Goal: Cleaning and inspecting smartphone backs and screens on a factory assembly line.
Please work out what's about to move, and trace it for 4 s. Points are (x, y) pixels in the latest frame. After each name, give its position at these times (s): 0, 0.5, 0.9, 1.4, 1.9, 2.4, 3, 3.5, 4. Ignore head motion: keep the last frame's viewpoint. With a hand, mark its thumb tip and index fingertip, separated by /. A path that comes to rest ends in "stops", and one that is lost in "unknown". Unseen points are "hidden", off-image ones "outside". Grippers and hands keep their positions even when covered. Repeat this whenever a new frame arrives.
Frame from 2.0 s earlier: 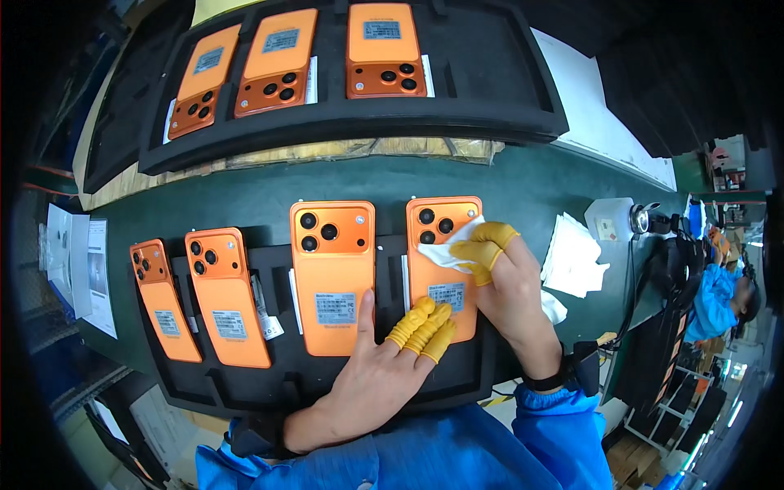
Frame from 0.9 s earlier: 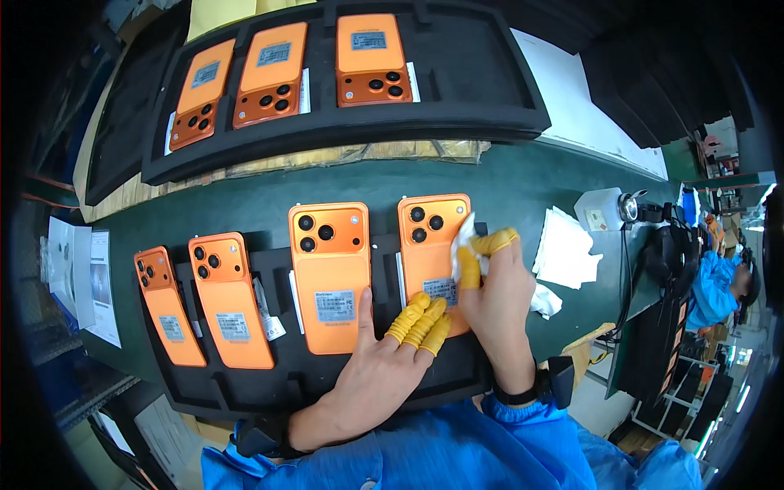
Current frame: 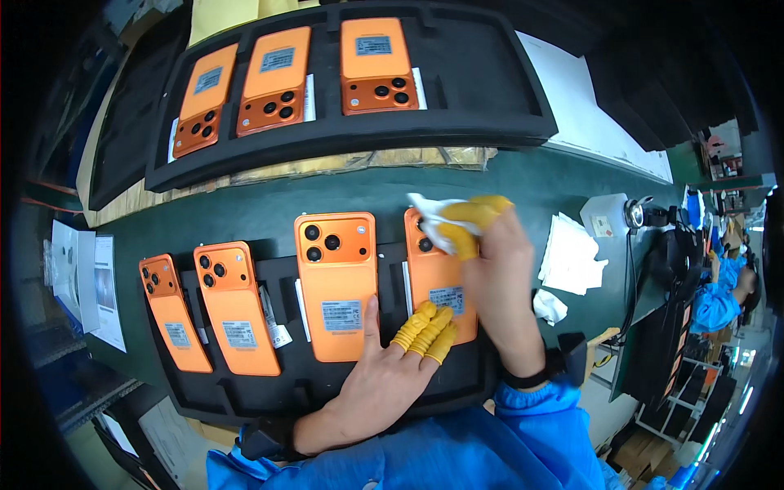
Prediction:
white cleaning wipe: (435, 217) (497, 262) (503, 236) (422, 201) (462, 244) (631, 210) (615, 191) (331, 242) (319, 230)
left hand: (431, 364)/(443, 334) (427, 367)/(440, 336) (422, 363)/(442, 325) (429, 364)/(441, 328) (432, 361)/(443, 326) (427, 360)/(436, 323) (419, 373)/(429, 336) (366, 364)/(356, 331) (377, 369)/(371, 328)
right hand: (456, 234)/(456, 214) (511, 273)/(513, 257) (510, 247)/(516, 229) (454, 217)/(451, 202) (469, 260)/(474, 244) (639, 221)/(645, 213) (630, 211)/(633, 202) (357, 257)/(344, 236) (355, 243)/(334, 224)

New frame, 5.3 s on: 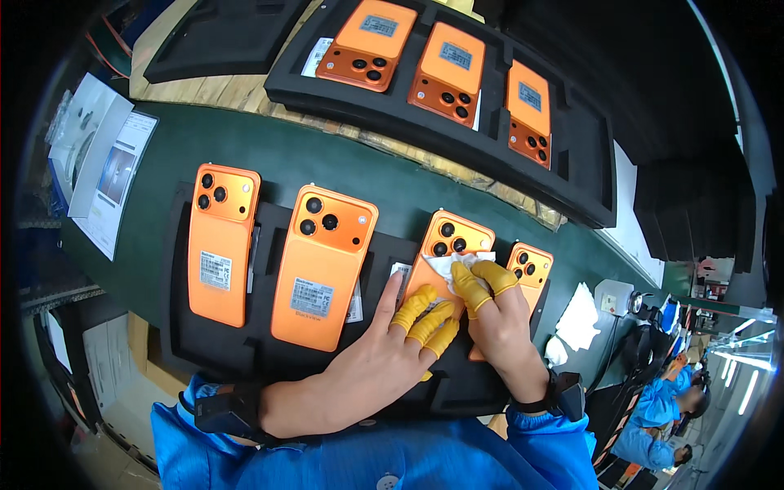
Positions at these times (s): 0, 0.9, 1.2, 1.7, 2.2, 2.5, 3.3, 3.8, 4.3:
white cleaning wipe: (452, 266) (452, 265) (467, 274) (451, 263) (479, 339) (459, 354) (447, 343) (449, 366) (500, 299)
left hand: (417, 371)/(421, 334) (415, 374)/(422, 334) (410, 379)/(416, 340) (413, 372)/(418, 335) (439, 373)/(442, 332) (429, 365)/(428, 304) (435, 371)/(441, 326) (422, 376)/(423, 357) (422, 372)/(429, 334)
right hand: (468, 294)/(459, 265) (465, 286)/(477, 270) (489, 294)/(493, 271) (480, 278)/(476, 259) (489, 336)/(488, 321) (477, 351)/(456, 336) (458, 364)/(468, 357) (449, 392)/(463, 366) (494, 314)/(507, 296)

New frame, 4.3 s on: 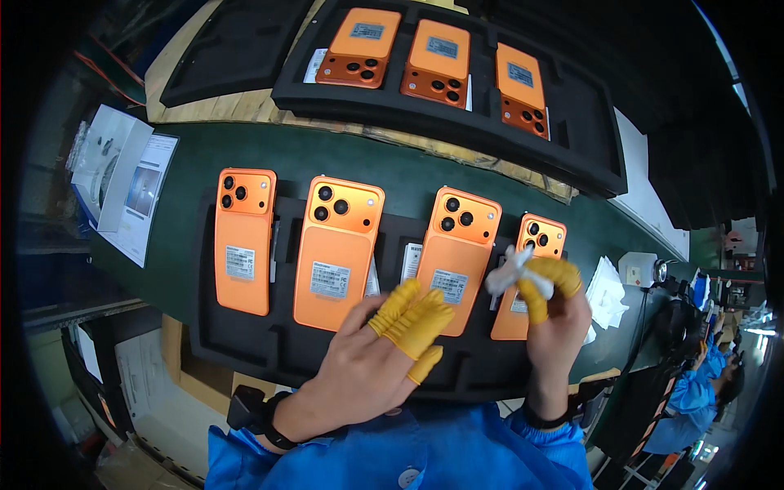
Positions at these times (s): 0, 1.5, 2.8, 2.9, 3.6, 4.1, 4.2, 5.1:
white cleaning wipe: (512, 274) (554, 284) (656, 259) (644, 253) (395, 207) (394, 239) (403, 205) (402, 213)
black foam tray holding four orange phones: (385, 298) (386, 300) (436, 308) stops
left hand: (437, 352)/(440, 311) (193, 285)/(175, 260) (327, 318)/(321, 291) (354, 322)/(354, 296) (386, 343)/(391, 322) (391, 339)/(404, 311) stops
right hand: (507, 289)/(519, 270) (564, 286)/(567, 275) (652, 265)/(661, 253) (643, 262)/(652, 250) (413, 241)/(399, 212) (409, 255)/(393, 221) (413, 234)/(400, 203) (419, 240)/(394, 212)

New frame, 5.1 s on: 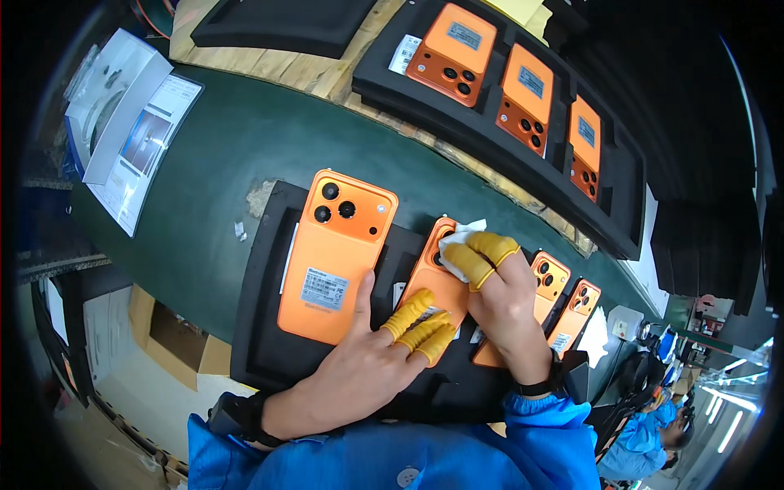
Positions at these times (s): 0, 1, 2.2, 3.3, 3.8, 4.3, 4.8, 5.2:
white cleaning wipe: (458, 244) (486, 253) (468, 259) (482, 238) (368, 224) (346, 194) (378, 209) (360, 195)
left hand: (416, 362)/(432, 331) (406, 365)/(421, 334) (418, 359)/(443, 327) (401, 364)/(416, 324) (351, 347)/(344, 316) (347, 344)/(345, 310) stops
right hand: (465, 271)/(455, 244) (484, 272)/(499, 262) (479, 260)/(476, 247) (490, 242)/(490, 227) (388, 240)/(357, 217) (374, 206)/(355, 189) (384, 208)/(372, 197) (387, 209)/(374, 189)

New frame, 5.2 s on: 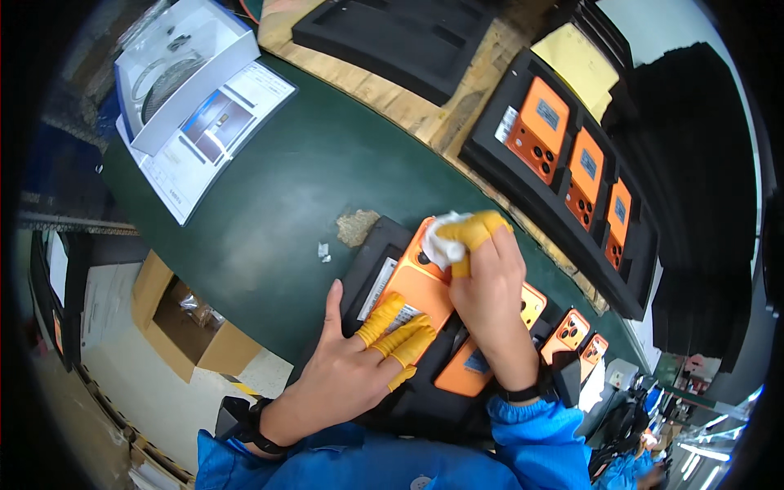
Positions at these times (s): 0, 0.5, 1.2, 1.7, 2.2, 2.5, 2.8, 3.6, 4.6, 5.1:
white cleaning wipe: (442, 240) (448, 248) (479, 289) (462, 254) (468, 292) (471, 248) (415, 223) (409, 239) (600, 350) (611, 339)
left hand: (399, 373)/(404, 338) (401, 373)/(403, 339) (400, 373)/(404, 337) (397, 371)/(403, 335) (397, 371)/(405, 337) (398, 372)/(405, 339) (398, 373)/(404, 336) (394, 373)/(404, 336) (385, 348)/(401, 321) (425, 368)/(445, 343)
right hand: (461, 256)/(460, 239) (463, 261)/(456, 241) (487, 307)/(476, 287) (477, 261)/(472, 241) (479, 303)/(473, 280) (486, 251)/(481, 238) (447, 227)/(432, 210) (433, 248)/(430, 231) (595, 356)/(606, 348) (592, 393)/(613, 387)

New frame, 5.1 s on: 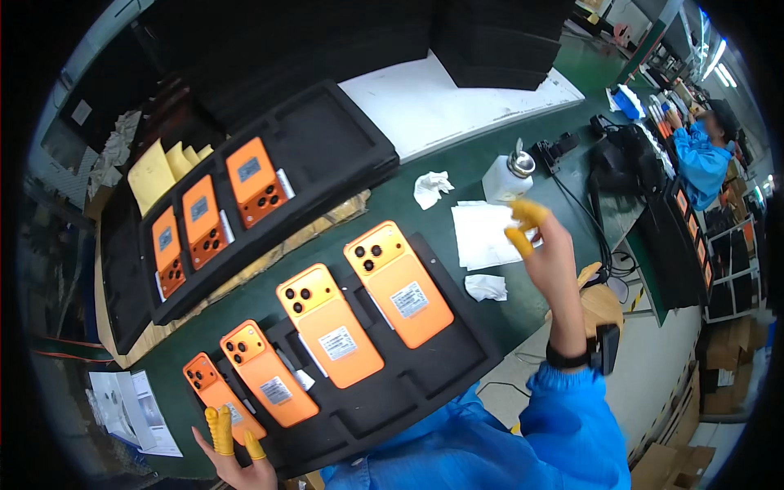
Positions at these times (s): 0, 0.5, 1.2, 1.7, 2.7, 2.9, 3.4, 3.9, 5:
small crumpled white wipe: (485, 288) (498, 272) (380, 264) (379, 243) (428, 269) (421, 267) (433, 243) (410, 242) (540, 166)
left hand: (246, 431)/(227, 414) (363, 403)/(361, 383) (441, 374)/(433, 356) (436, 371)/(433, 355) (427, 360)/(435, 339) (434, 370)/(437, 340) (418, 380)/(420, 351) (430, 375)/(429, 343) (426, 379)/(423, 350)
right hand: (506, 238)/(516, 201) (495, 285)/(496, 267) (406, 283)/(385, 264) (415, 270)/(392, 251) (435, 285)/(427, 266) (426, 280)/(418, 262) (442, 257)/(432, 234) (420, 255)/(407, 234) (549, 180)/(552, 162)

